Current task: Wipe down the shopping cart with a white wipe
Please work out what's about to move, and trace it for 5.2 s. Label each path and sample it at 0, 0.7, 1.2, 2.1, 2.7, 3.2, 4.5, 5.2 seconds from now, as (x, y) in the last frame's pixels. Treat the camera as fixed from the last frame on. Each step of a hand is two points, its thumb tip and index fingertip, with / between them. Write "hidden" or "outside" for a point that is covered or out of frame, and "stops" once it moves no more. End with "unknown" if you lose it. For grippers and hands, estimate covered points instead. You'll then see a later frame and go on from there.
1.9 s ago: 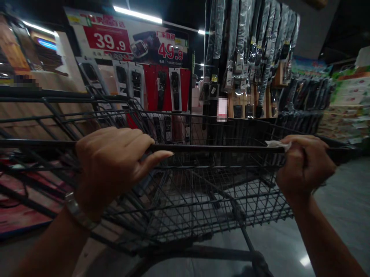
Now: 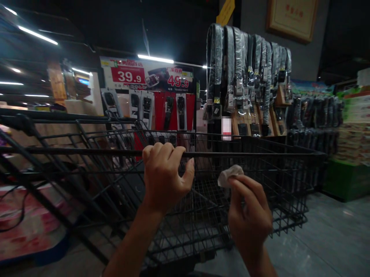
crumpled white wipe: (230, 175) (218, 171) (282, 154) (255, 170) (273, 165) (227, 167) (226, 186) (260, 181)
left hand: (189, 160)/(186, 155) (181, 160)/(183, 155) (180, 159)/(182, 155) (180, 160)/(183, 155) (181, 160)/(184, 157) (180, 162)/(185, 160) (187, 165)/(185, 148) (201, 211)/(201, 194)
right hand: (237, 188)/(229, 180) (228, 184)/(221, 176) (281, 165)/(296, 154) (259, 180)/(257, 168) (267, 173)/(269, 165) (223, 182)/(221, 173) (235, 191)/(231, 183) (268, 188)/(270, 181)

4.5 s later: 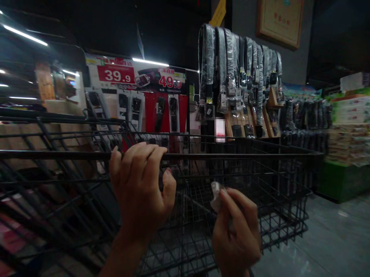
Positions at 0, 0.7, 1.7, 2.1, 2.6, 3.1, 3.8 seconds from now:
crumpled white wipe: (216, 195) (256, 187) (175, 204) (203, 207) (237, 191) (162, 221) (159, 237)
left hand: (168, 170)/(166, 150) (187, 227)/(188, 205) (183, 238)/(190, 214) (184, 243)/(191, 218) (155, 249)/(161, 228) (159, 247)/(162, 233) (110, 265)/(109, 238)
right hand: (227, 201)/(222, 192) (265, 195)/(267, 188) (185, 218)/(172, 212) (215, 206)/(212, 206) (228, 198)/(238, 189) (176, 230)/(163, 231) (169, 236)/(160, 247)

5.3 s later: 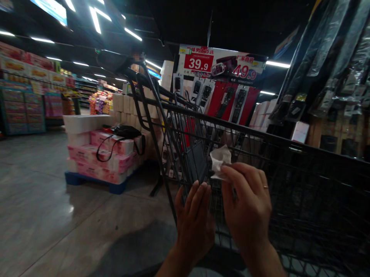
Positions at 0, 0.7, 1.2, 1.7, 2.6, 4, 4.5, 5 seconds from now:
crumpled white wipe: (220, 161) (245, 209) (329, 222) (308, 216) (322, 218) (303, 217) (262, 260) (249, 220)
left hand: (204, 209)/(211, 188) (206, 207)/(211, 186) (205, 206)/(214, 186) (206, 205)/(214, 184) (208, 200)/(217, 183) (219, 225)/(235, 210) (222, 244)/(231, 226) (223, 248)/(230, 227)
right hand: (228, 178)/(221, 172) (262, 223)/(252, 214) (337, 228)/(336, 226) (301, 222)/(315, 217) (332, 234)/(330, 225) (309, 235)/(308, 223) outside/(263, 263) (260, 236)/(251, 221)

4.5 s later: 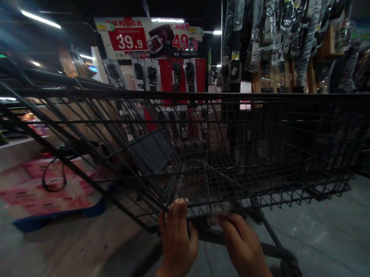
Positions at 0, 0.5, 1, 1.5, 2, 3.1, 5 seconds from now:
crumpled white wipe: (218, 218) (194, 191) (208, 212) (179, 198) (201, 218) (296, 194) (340, 196)
left hand: (187, 220)/(187, 202) (187, 223)/(187, 203) (188, 225)/(189, 204) (184, 236)/(185, 210) (175, 229)/(181, 206) (189, 238)/(191, 218) (216, 246)/(226, 227)
right hand: (229, 227)/(220, 219) (204, 201)/(195, 191) (219, 223)/(209, 215) (192, 208)/(181, 201) (214, 229)/(202, 222) (316, 206)/(306, 201) (330, 201)/(331, 206)

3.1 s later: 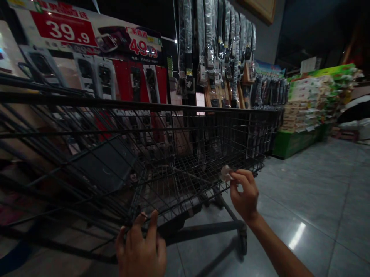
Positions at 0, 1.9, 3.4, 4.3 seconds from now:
crumpled white wipe: (226, 173) (247, 169) (221, 194) hidden
left hand: (154, 232)/(155, 215) (176, 227)/(181, 207) (200, 213)/(204, 193) (206, 219)/(205, 194)
right hand: (235, 177)/(230, 175) (244, 173)/(244, 176) (228, 198)/(223, 197) (208, 218)/(203, 215)

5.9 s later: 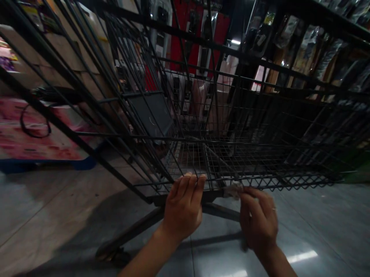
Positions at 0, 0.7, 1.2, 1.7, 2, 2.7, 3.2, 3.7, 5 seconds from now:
crumpled white wipe: (234, 191) (235, 180) (257, 151) (319, 123) (342, 53) outside (342, 100) (345, 121) (281, 128)
left hand: (194, 196)/(204, 176) (194, 197)/(202, 177) (191, 198)/(205, 177) (216, 177)/(235, 161) (244, 117)/(271, 70) (249, 103)/(262, 67) (241, 106)/(264, 63) (241, 107)/(266, 61) (245, 106)/(267, 61)
right hand: (243, 199)/(236, 197) (241, 191)/(233, 189) (267, 164)/(269, 149) (327, 140)/(331, 117) (366, 72)/(350, 50) outside/(360, 5) (356, 110)/(341, 102) (335, 121)/(333, 117) (290, 145)/(283, 136)

